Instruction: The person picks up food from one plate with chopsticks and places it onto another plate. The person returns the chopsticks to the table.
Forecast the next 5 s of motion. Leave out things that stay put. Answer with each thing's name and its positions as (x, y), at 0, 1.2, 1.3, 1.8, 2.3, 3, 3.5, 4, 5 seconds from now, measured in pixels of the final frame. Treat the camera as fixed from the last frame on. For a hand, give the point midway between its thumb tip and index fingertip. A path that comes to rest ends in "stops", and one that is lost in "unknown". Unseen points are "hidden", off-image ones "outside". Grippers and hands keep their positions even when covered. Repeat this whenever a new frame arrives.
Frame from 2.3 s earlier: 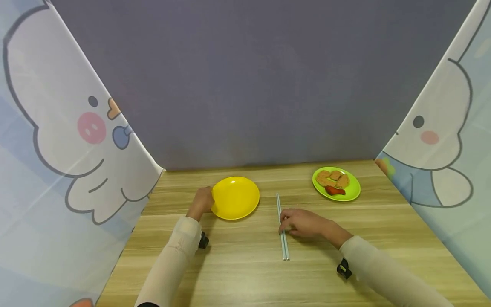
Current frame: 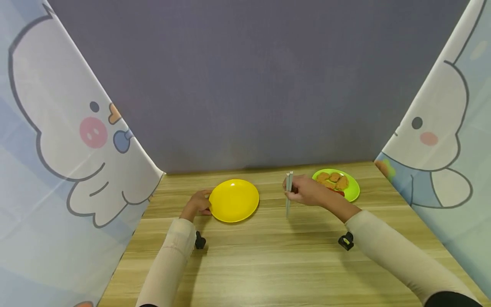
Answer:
pair of pale blue chopsticks: (289, 194) (288, 197) (287, 200) (294, 202) (305, 182) (336, 168) (346, 170) (349, 171) (348, 173)
right hand: (287, 196) (283, 203) (282, 205) (291, 206) (301, 181) (331, 164) (345, 162) (350, 161) (350, 164)

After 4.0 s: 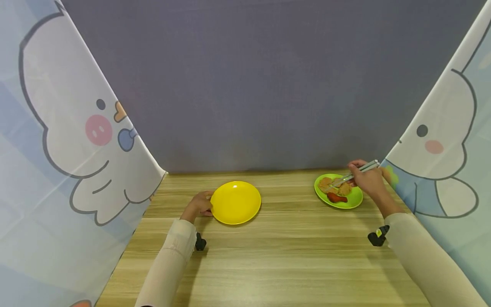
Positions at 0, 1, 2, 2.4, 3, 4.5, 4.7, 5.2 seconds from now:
pair of pale blue chopsticks: (352, 176) (351, 178) (357, 175) (355, 176) (355, 178) (337, 171) (327, 172) (307, 175)
oblong tan fried chicken piece: (330, 190) (329, 189) (325, 187) (332, 190) (334, 190) (307, 179) (297, 181) (279, 185)
right hand: (354, 166) (354, 169) (363, 167) (357, 169) (363, 169) (343, 163) (332, 164) (311, 166)

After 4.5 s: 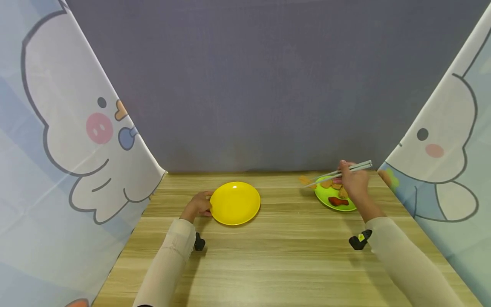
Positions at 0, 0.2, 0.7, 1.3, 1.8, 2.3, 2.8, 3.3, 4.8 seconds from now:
pair of pale blue chopsticks: (337, 174) (327, 174) (306, 177) (286, 179) (273, 186) (269, 192) (272, 189) (289, 184) (348, 180)
oblong tan fried chicken piece: (307, 181) (297, 183) (279, 187) (258, 190) (249, 197) (245, 203) stops
right hand: (343, 165) (332, 167) (311, 168) (288, 171) (275, 179) (271, 183) (275, 181) (293, 176) (354, 172)

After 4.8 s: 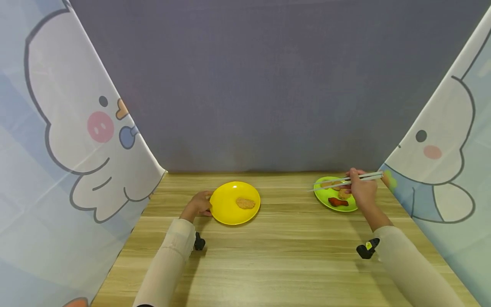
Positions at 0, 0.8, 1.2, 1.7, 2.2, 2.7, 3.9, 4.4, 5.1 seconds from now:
pair of pale blue chopsticks: (348, 181) (371, 185) (370, 189) (370, 190) (370, 188) (364, 184) (328, 179) (311, 179) (287, 181)
red-brown chicken drumstick: (338, 202) (338, 202) (338, 202) (336, 201) (335, 196) (328, 189) (295, 186) (280, 186) (258, 187)
right hand: (354, 172) (379, 175) (379, 180) (378, 181) (380, 179) (376, 174) (337, 171) (319, 172) (294, 173)

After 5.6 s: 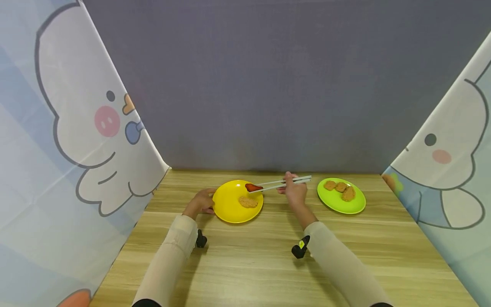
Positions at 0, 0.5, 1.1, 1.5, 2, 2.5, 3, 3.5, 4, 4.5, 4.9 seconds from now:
pair of pale blue chopsticks: (281, 184) (274, 187) (274, 190) (275, 189) (288, 186) (307, 184) (329, 183) (350, 181) (365, 182) (363, 184) (360, 183)
right hand: (287, 176) (280, 181) (279, 183) (280, 182) (291, 179) (313, 177) (336, 177) (360, 174) (373, 173) (371, 175) (368, 174)

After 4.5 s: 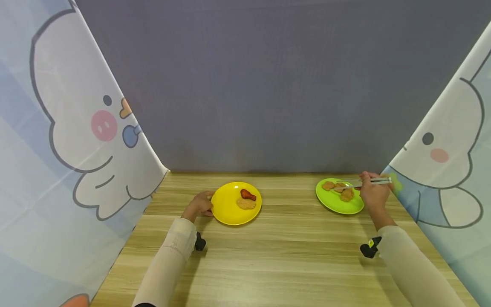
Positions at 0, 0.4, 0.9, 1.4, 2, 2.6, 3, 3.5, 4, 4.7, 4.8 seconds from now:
pair of pale blue chopsticks: (361, 184) (358, 183) (358, 183) (358, 184) (357, 185) (360, 182) (359, 180) (349, 180) (332, 182) (309, 187) (304, 189)
small tan chicken nugget: (328, 186) (328, 186) (328, 186) (328, 186) (328, 186) (329, 184) (325, 181) (314, 182) (300, 185) (277, 194) (272, 196)
right hand: (368, 175) (366, 174) (369, 175) (367, 175) (366, 176) (372, 175) (370, 173) (359, 172) (342, 174) (317, 180) (312, 181)

